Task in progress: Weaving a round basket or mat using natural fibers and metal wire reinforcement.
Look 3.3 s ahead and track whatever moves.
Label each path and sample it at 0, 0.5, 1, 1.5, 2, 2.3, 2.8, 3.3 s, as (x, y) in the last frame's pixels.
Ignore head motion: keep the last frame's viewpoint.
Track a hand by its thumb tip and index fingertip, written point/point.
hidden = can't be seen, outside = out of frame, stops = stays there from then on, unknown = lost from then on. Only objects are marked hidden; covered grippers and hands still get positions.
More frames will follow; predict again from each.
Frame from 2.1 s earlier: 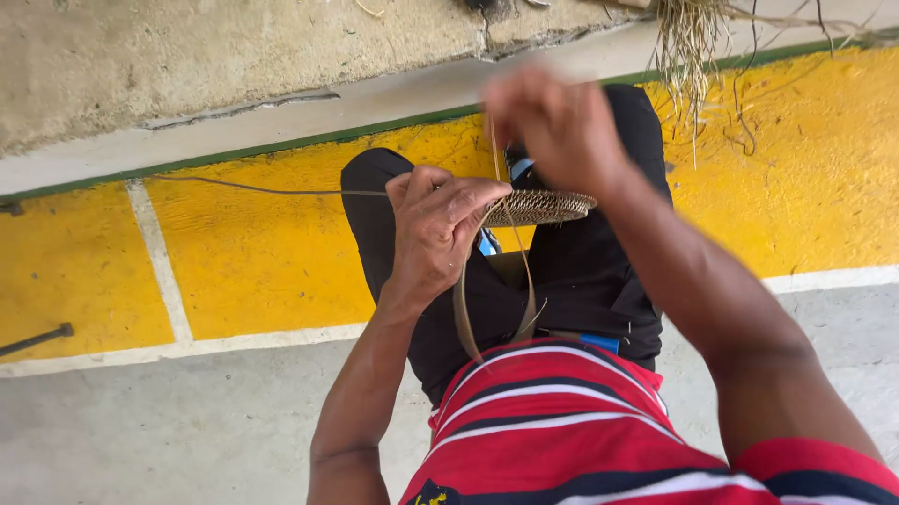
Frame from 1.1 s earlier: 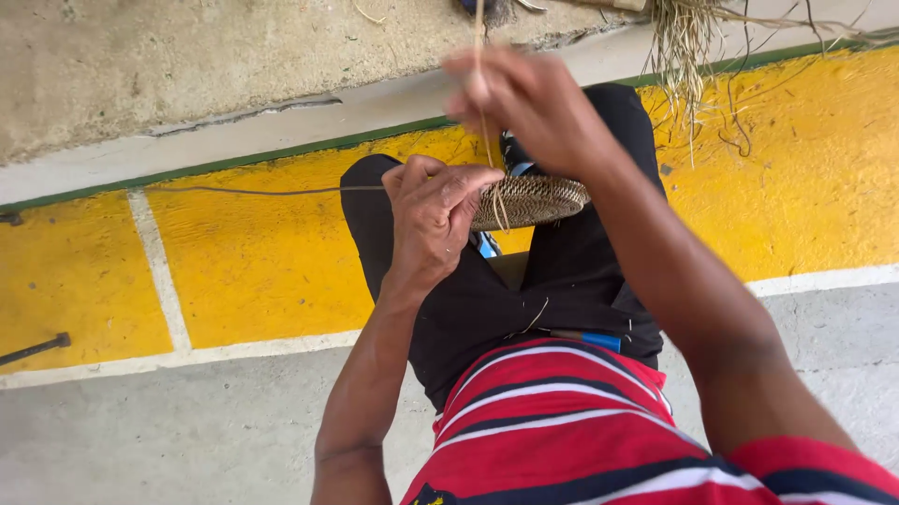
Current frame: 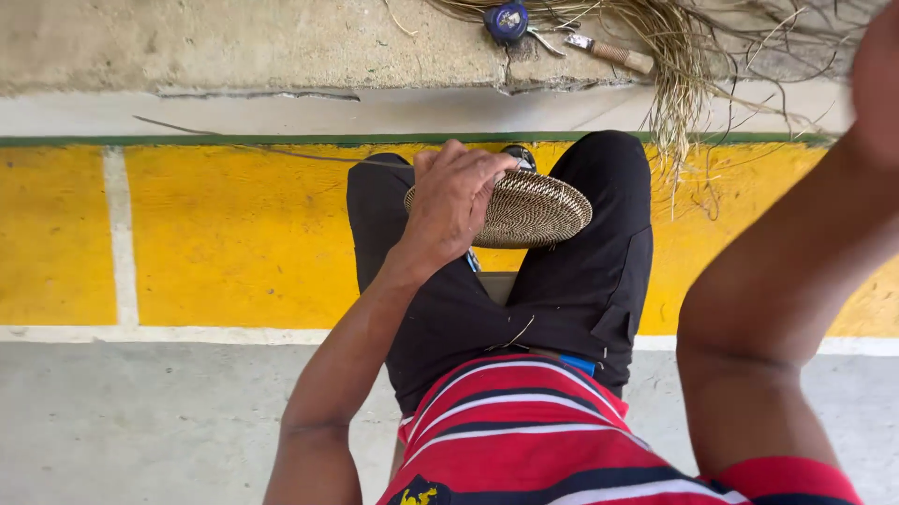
round woven basket base: (506, 209) (503, 215) (502, 214) (501, 209) (506, 217) (515, 233) (528, 229) (491, 233)
light tan weaving strand: hidden (520, 120) (605, 204) (521, 125) (534, 285) (570, 315) (561, 309) (537, 267)
dark wire-like core strand: (281, 151) (285, 159) (291, 149) (297, 152) (302, 166) (277, 173) (267, 223) (249, 250)
left hand: (497, 180)/(513, 164) (512, 178)/(506, 174) (505, 174)/(513, 165) (497, 179)/(515, 161) (493, 208)/(516, 174) (490, 237)/(518, 208) (502, 245)/(530, 201) (480, 276)/(472, 252)
right hand: (724, 129)/(719, 110) (528, 197)/(520, 194) (594, 199)/(610, 206) (528, 183)/(536, 178) (537, 187)/(529, 171) (513, 194)/(506, 188) (544, 234)/(539, 215) (548, 268)/(541, 257)

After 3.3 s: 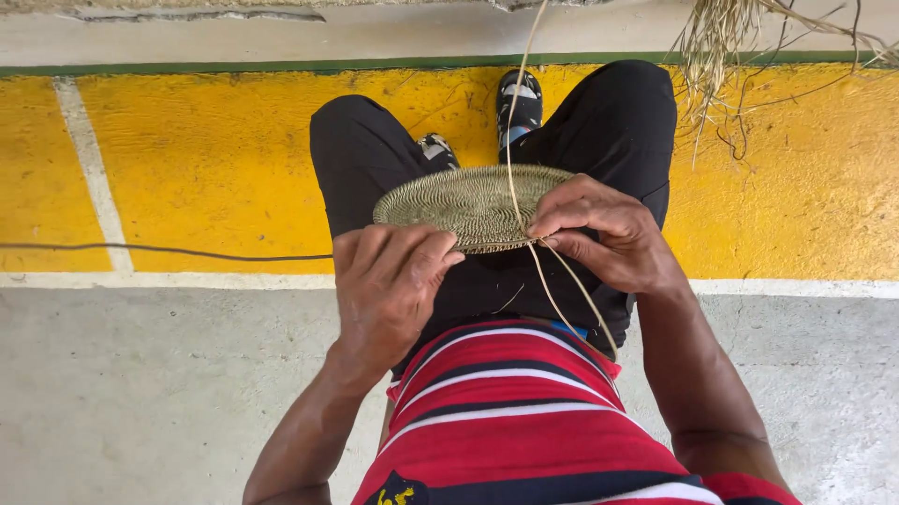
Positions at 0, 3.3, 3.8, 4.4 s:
round woven basket base: (478, 209) (476, 195) (477, 204) (489, 192)
light tan weaving strand: (531, 245) hidden (470, 130) (519, 147)
dark wire-like core strand: (183, 251) (114, 128) (188, 104) (172, 102)
left hand: (464, 260)/(453, 237) (481, 149)/(504, 143) (499, 154)/(501, 139) (490, 159)/(513, 124)
right hand: (544, 246)/(536, 235) (721, 14)/outside (512, 179)/(504, 178) (535, 178)/(547, 171)

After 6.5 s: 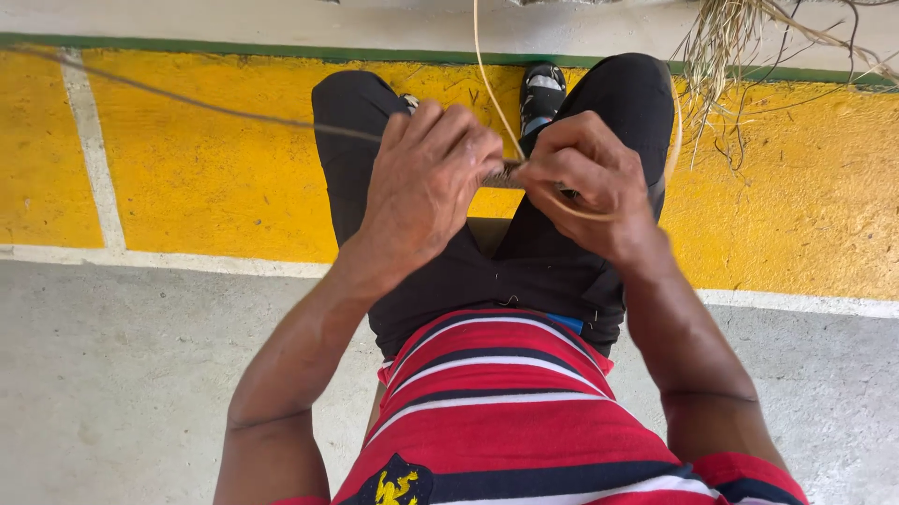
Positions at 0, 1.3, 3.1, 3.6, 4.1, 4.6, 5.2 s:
round woven basket base: (499, 175) (508, 184) (530, 160) (546, 162) (521, 194) (486, 203) (475, 202)
light tan weaving strand: (583, 213) (542, 265) hidden (489, 49) (600, 107) (792, 206) (792, 206)
dark wire-like core strand: (218, 109) (202, 151) (189, 104) (198, 86) (200, 152) (187, 243) (182, 233)
left hand: (500, 168)/(495, 150) (495, 190)/(524, 155) (505, 153)/(528, 136) (512, 169)/(540, 150) (489, 211)/(496, 179) (480, 250)/(481, 230) (439, 259)/(417, 243)

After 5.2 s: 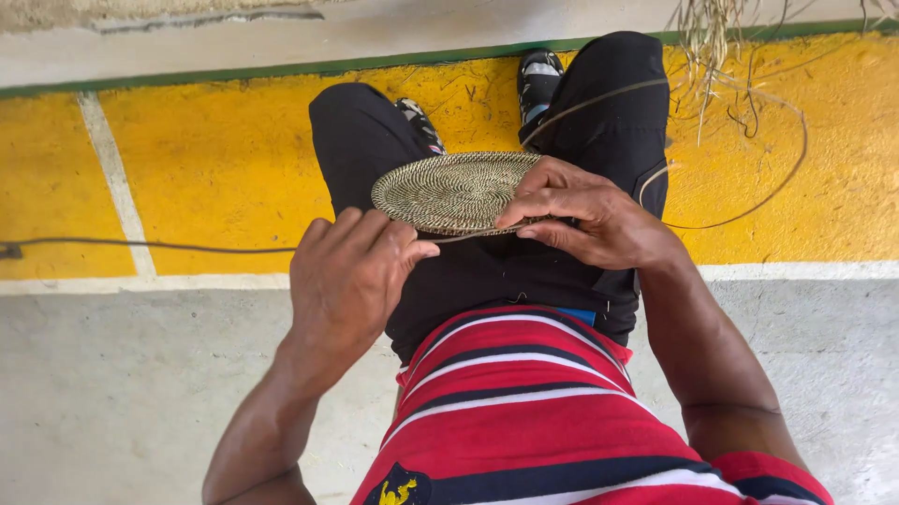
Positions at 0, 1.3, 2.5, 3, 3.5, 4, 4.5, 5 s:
round woven basket base: (466, 192) (495, 185) (486, 148) (485, 162) (484, 162) (484, 159) (485, 166) (501, 179)
light tan weaving strand: (794, 166) (794, 166) hidden (494, 55) (667, 149) (494, 55) (562, 177) (559, 260)
dark wire-like core strand: (183, 247) (188, 171) hidden (188, 101) (171, 89) (181, 102) (193, 109) (178, 151)
left hand: (435, 252)/(412, 238) (486, 198)/(472, 190) (476, 99)/(500, 78) (502, 122)/(499, 92) (501, 102)/(491, 109) (482, 120)/(496, 94) (483, 130)/(497, 99) (473, 185)/(503, 156)
right hand: (525, 239)/(503, 218) (532, 211)/(523, 199) outside (546, 107)/(536, 106) (860, 196)/(793, 205) (520, 137)/(533, 128) (508, 137)/(515, 129) (499, 118)/(483, 113)

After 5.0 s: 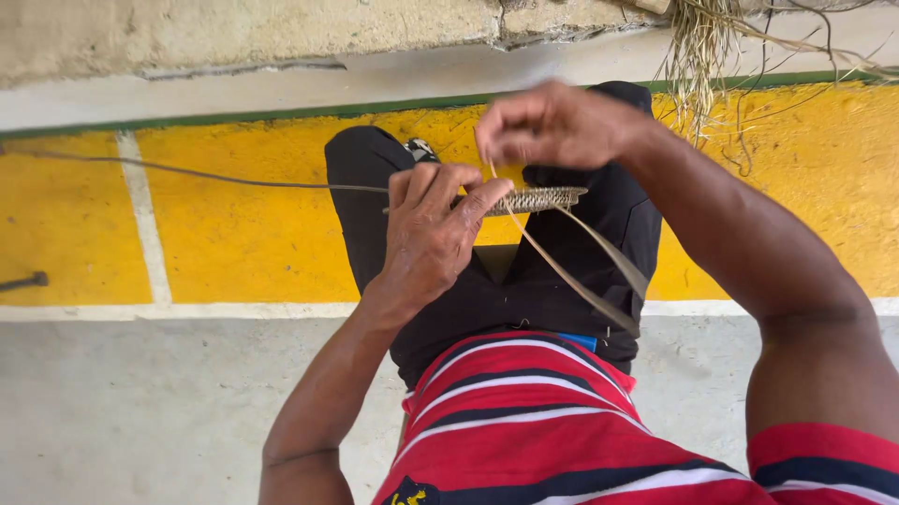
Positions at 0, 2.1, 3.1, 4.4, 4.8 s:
light tan weaving strand: (562, 274) hidden (471, 114) (528, 193) (539, 290)
dark wire-like core strand: (225, 178) (262, 163) (245, 156) (235, 162) (232, 209)
left hand: (481, 208)/(507, 180) (474, 161)/(496, 138) (488, 155)/(493, 155) (483, 181)/(497, 143) (470, 222)/(504, 177)

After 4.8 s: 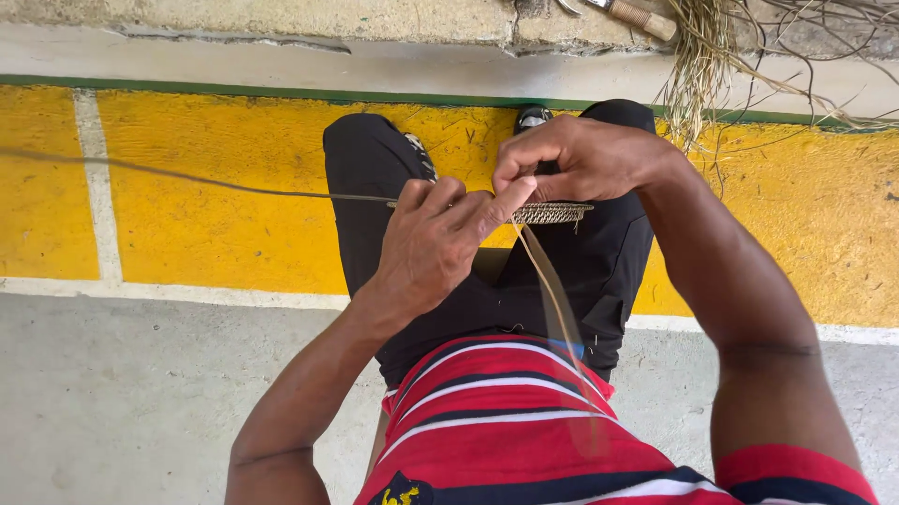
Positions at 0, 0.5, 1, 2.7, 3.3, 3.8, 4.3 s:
round woven basket base: (520, 213) (520, 201) (518, 199) (515, 199) (497, 203) (508, 198) (495, 199)
light tan weaving strand: (555, 302) (572, 252) (556, 226) (544, 117) (471, 136) (505, 100) (498, 111)
dark wire-like core strand: (232, 185) (248, 134) (251, 164) (262, 170) (248, 154) (248, 143) (259, 138)
left hand: (483, 223)/(527, 181) (497, 184)/(519, 154) (508, 188)/(519, 172) (501, 165)/(506, 154) (506, 162)/(501, 167) (503, 149)/(486, 174) (499, 141)/(503, 158)
right hand: (515, 195)/(499, 183) (552, 137)/(548, 121) (535, 146)/(519, 137) outside (534, 192)/(526, 191) (562, 188)/(568, 173) (522, 189)/(528, 177)

